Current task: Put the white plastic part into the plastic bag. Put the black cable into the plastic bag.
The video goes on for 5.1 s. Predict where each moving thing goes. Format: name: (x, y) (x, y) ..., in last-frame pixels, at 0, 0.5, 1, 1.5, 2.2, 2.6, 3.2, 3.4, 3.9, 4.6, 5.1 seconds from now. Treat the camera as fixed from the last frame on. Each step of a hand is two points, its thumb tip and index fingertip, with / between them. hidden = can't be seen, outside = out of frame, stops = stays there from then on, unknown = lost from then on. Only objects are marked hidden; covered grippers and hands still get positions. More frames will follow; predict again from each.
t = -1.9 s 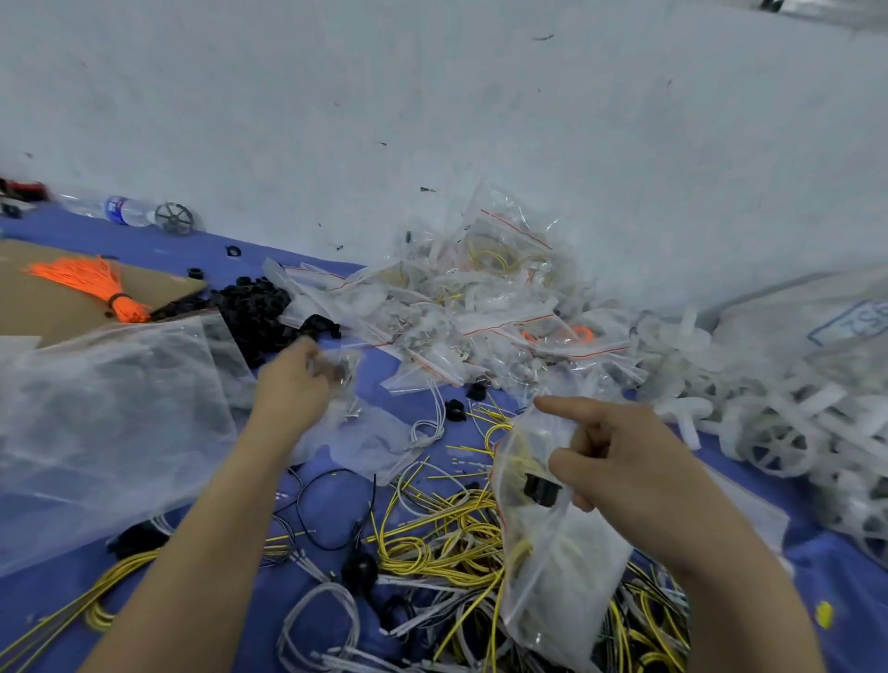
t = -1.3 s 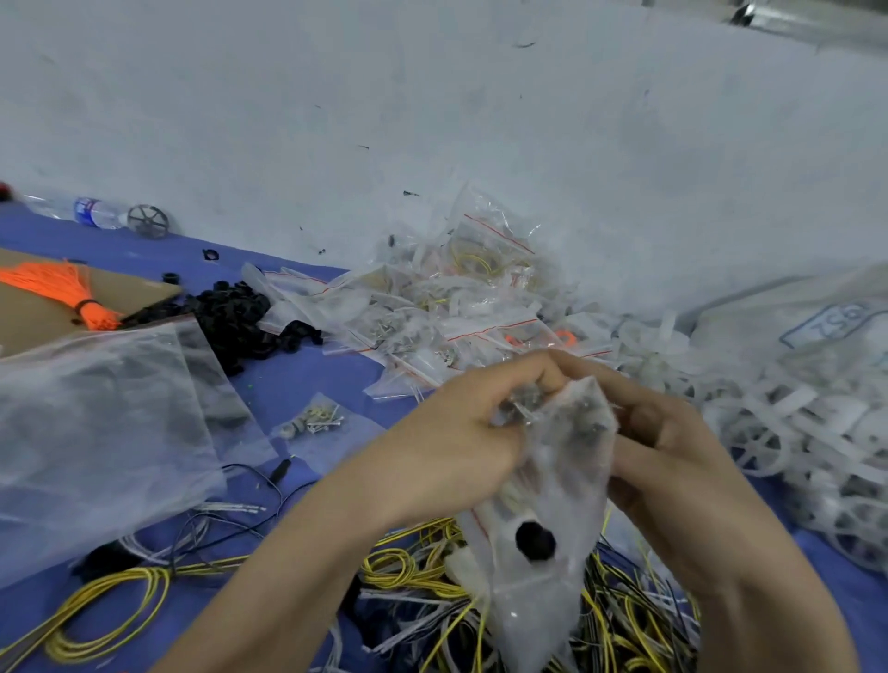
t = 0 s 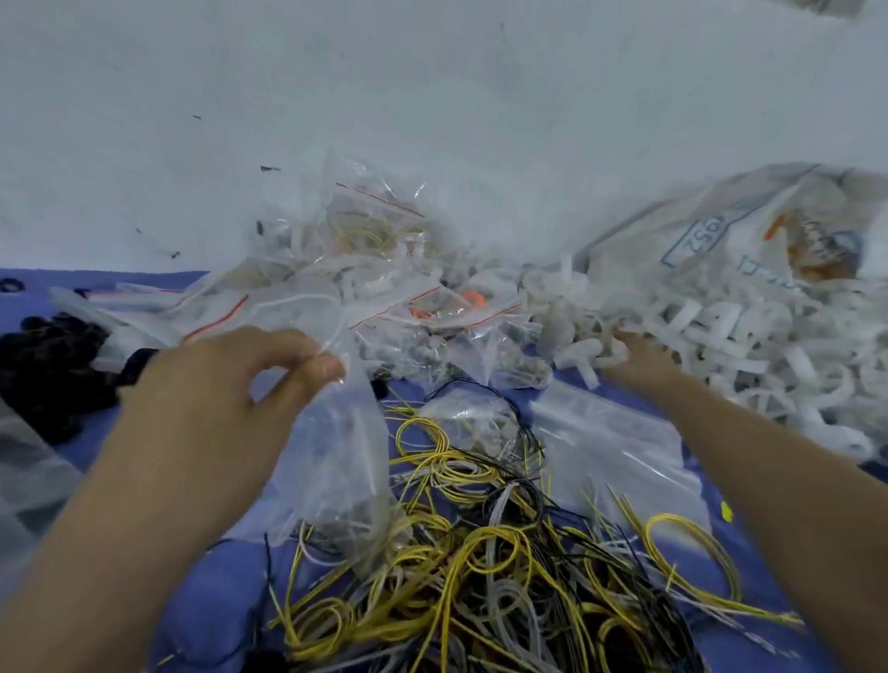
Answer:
clear zip bag with red seal: (326, 437) (348, 384) (410, 369) (573, 491) (543, 425) (534, 441) (415, 399) (375, 435) (378, 453) (450, 530) (434, 544)
white plastic spoked wheel: hidden hidden (599, 339) (675, 346) (687, 321) (603, 371) (427, 465) (373, 490) (367, 501) hidden hidden
white plastic spoked wheel: hidden hidden (595, 291) (766, 193) hidden hidden hidden hidden hidden hidden hidden
coiled black cable: hidden hidden hidden hidden hidden hidden hidden (525, 457) (567, 397) (557, 355) (597, 351)
left hand: (353, 355)/(344, 385) (388, 375)/(398, 393) (390, 316)/(415, 328) (580, 498)/(589, 501) (578, 504)/(577, 495) (546, 500)/(567, 523) (375, 323)/(389, 337) (357, 310)/(376, 329) (377, 333)/(395, 347) (536, 421)/(505, 460) (545, 386)/(497, 466)
right hand: (592, 370)/(609, 339) (548, 347)/(563, 342) (619, 294)/(601, 309) (718, 287)/(671, 257) (723, 259)/(728, 306) (625, 292)/(607, 312) (532, 448)/(531, 448) (524, 503)/(521, 480) (583, 371)/(587, 333) (624, 311)/(581, 297) (714, 294)/(677, 271)

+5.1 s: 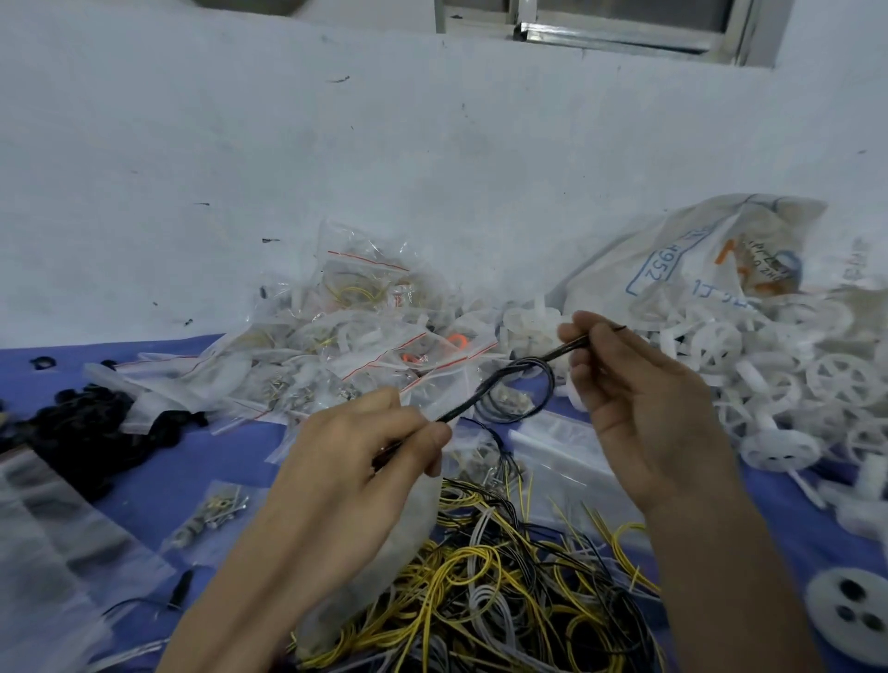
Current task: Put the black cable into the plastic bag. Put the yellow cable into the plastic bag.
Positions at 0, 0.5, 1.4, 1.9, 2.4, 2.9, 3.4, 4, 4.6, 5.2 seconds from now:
clear zip bag with red seal: (395, 541) (403, 550) (373, 498) (364, 499) (370, 498) (378, 505) (388, 503) (384, 502) (390, 508) (432, 517)
coiled black cable: (513, 389) (499, 439) (337, 433) (323, 425) hidden hidden hidden hidden hidden hidden
bunch of yellow and black cables: hidden hidden (444, 564) (484, 519) (493, 499) (492, 467) (582, 500) (476, 593) (593, 451) (685, 369)
left hand: (471, 418)/(444, 481) (462, 445)/(451, 493) (384, 430)/(373, 452) (372, 418)/(365, 441) (377, 421)/(374, 445) (385, 419)/(386, 445) (396, 434)/(400, 453) (389, 445)/(388, 459) (423, 454)/(421, 465) (472, 479)/(469, 490)
right hand: (598, 338)/(571, 323) (523, 409)/(475, 394) (474, 521)/(442, 523) (507, 485)/(494, 482) (524, 475)/(493, 472) (520, 465)/(485, 456) (578, 441)/(555, 447) (483, 535)/(454, 543) (589, 425)/(569, 410) (622, 357)/(613, 335)

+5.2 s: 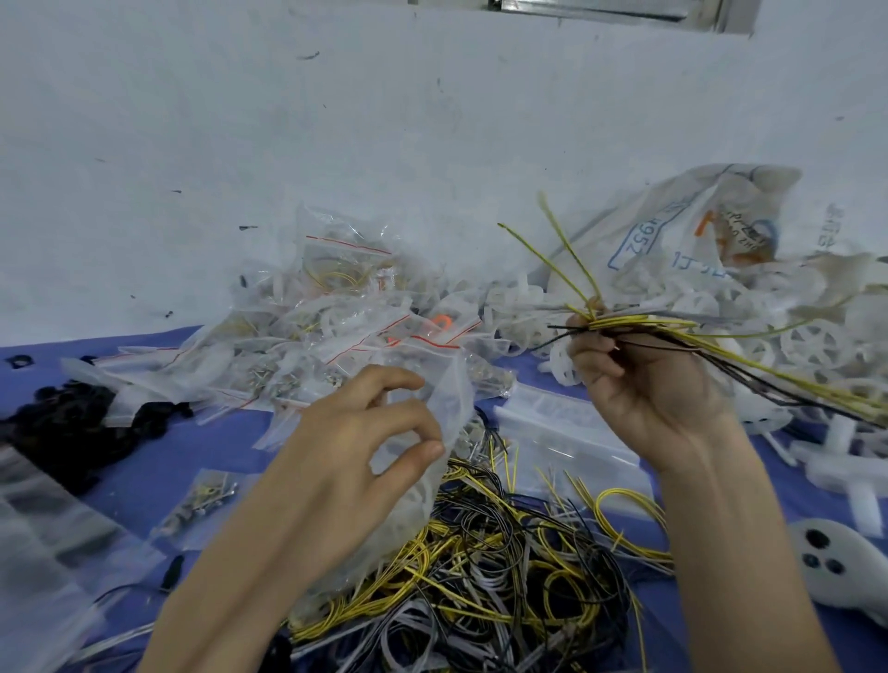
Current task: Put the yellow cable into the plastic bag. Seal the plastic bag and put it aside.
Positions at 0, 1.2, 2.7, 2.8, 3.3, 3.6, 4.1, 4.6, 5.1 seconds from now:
clear zip bag with red seal: (409, 486) (466, 491) (290, 448) (297, 437) (346, 470) (358, 461) (358, 469) (391, 491) (366, 498)
white plastic spoked wheel: hidden hidden (317, 489) (316, 486) (346, 494) (344, 494) (349, 500) hidden hidden
bunch of yellow and black cables: (652, 333) (496, 468) (298, 437) (304, 429) (360, 454) (351, 462) (366, 465) hidden hidden
left hand: (447, 447)/(446, 459) (500, 498)/(483, 518) (205, 366)/(203, 367) (239, 358)/(241, 352) (349, 434)/(361, 421) (307, 412)/(330, 376) (297, 432)/(325, 369) (437, 448)/(405, 432) (383, 439)/(384, 447)
right hand: (592, 324)/(585, 304) (450, 456)/(433, 454) (553, 361)/(555, 380) (533, 368)/(542, 379) (467, 392)/(467, 394) (489, 393)/(490, 380) (484, 399)/(478, 403) (396, 441)/(395, 438) (377, 443)/(380, 439)

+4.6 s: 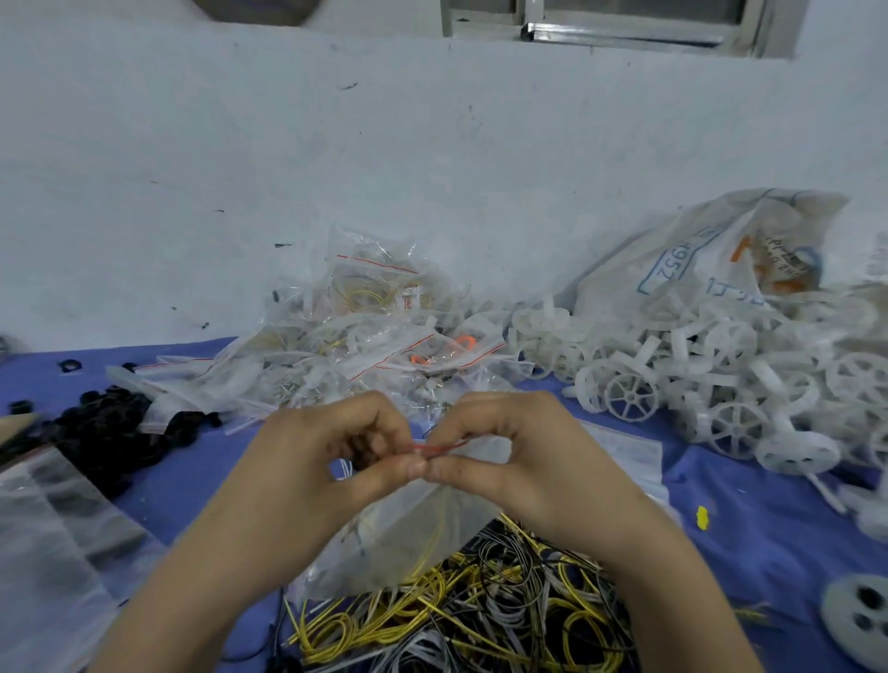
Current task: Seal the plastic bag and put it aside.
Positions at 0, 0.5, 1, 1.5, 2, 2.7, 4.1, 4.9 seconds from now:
clear zip bag with red seal: (409, 520) (385, 526) (381, 529) (389, 523) (394, 520) (392, 525) (388, 531) (389, 531)
left hand: (457, 480)/(425, 461) (403, 467)/(404, 474) (400, 458)/(392, 481) (406, 451)/(389, 475) (409, 455)/(394, 477) (416, 469)/(394, 482) (428, 474)/(405, 488) (411, 480)/(389, 493)
right hand: (416, 468)/(415, 466) (397, 469)/(400, 465) (402, 462)/(394, 460) (409, 457)/(413, 456) (410, 457)/(413, 451) (428, 456)/(435, 456) (404, 466)/(413, 464) (405, 461)/(410, 455)

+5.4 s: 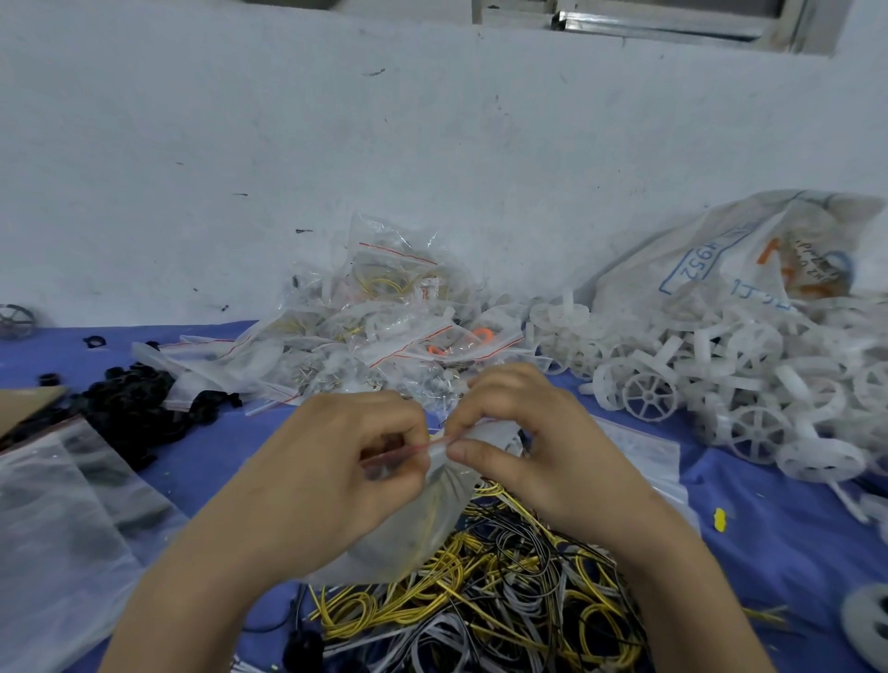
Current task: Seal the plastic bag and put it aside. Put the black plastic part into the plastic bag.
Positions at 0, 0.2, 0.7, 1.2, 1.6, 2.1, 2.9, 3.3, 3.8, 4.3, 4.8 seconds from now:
clear zip bag with red seal: (413, 516) (408, 520) (401, 526) (400, 529) (398, 536) (410, 496) (382, 431) (312, 287) stops
clear zip bag with red seal: (62, 548) (62, 548) (62, 548) (62, 548) (62, 548) (62, 548) (62, 548) (62, 548) outside (360, 436) (462, 437)
left hand: (433, 467)/(417, 485) (444, 465)/(422, 480) (449, 458)/(420, 476) (440, 460)/(415, 477) (460, 456)/(437, 473) (418, 456)/(392, 463) (117, 364)/(173, 408) (190, 515)/(199, 470) (145, 521)/(128, 448) (311, 336)/(335, 325) (324, 359)/(271, 321)
right hand: (440, 446)/(442, 441) (425, 448)/(431, 445) (446, 444)/(458, 444) (455, 445)/(468, 445) (471, 451)/(465, 448) (524, 429)/(535, 435) (357, 310)/(372, 336) (363, 337)/(390, 313) (397, 424)/(380, 398) (366, 425)/(354, 393) (518, 341)/(506, 347)

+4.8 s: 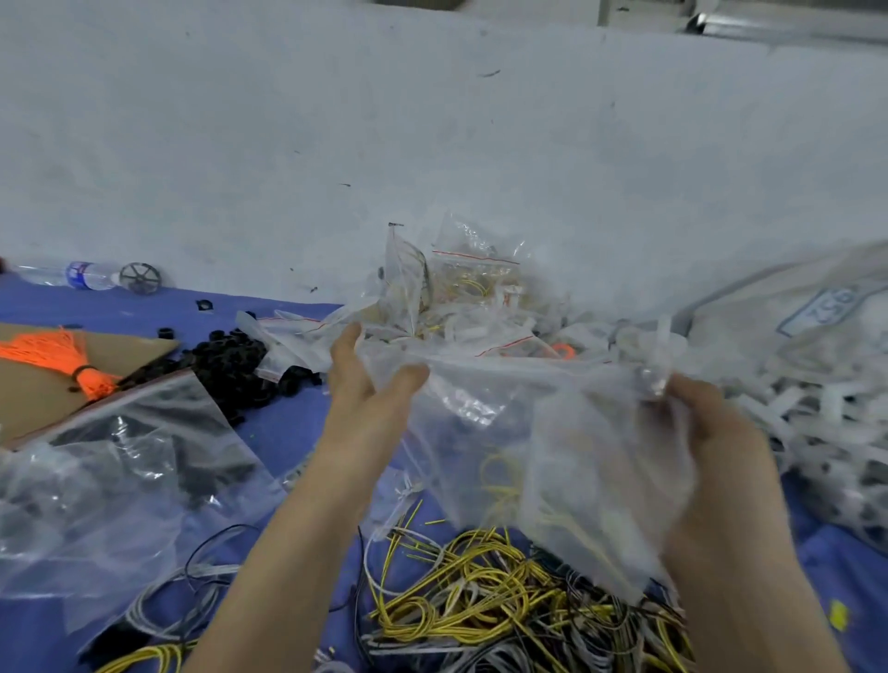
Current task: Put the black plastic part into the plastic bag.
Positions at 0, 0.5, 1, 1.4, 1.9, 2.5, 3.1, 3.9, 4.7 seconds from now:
clear zip bag with red seal: (541, 458) (548, 436) (497, 457) (513, 455) (501, 485) (462, 550) (499, 531) (480, 548) (487, 545)
black plastic ring part: hidden hidden hidden hidden hidden (501, 423) (471, 575) hidden (460, 611)
small packet of screws: hidden hidden hidden hidden hidden hidden hidden (409, 394) (447, 333)
left hand: (420, 355)/(373, 309) (448, 401)/(458, 379) (495, 397)/(495, 361) (437, 378)/(446, 362) (227, 413)/(237, 407) (551, 437)/(542, 389) (489, 430)/(441, 467) (393, 423)/(390, 410) (444, 292)/(461, 272)
right hand: (642, 369)/(628, 375) (678, 403)/(649, 377) (477, 427)/(487, 435) (593, 401)/(589, 431) (539, 411)/(542, 432) (482, 436)/(478, 445) (571, 424)/(572, 442) (550, 490)/(554, 497) (556, 481)/(553, 488)

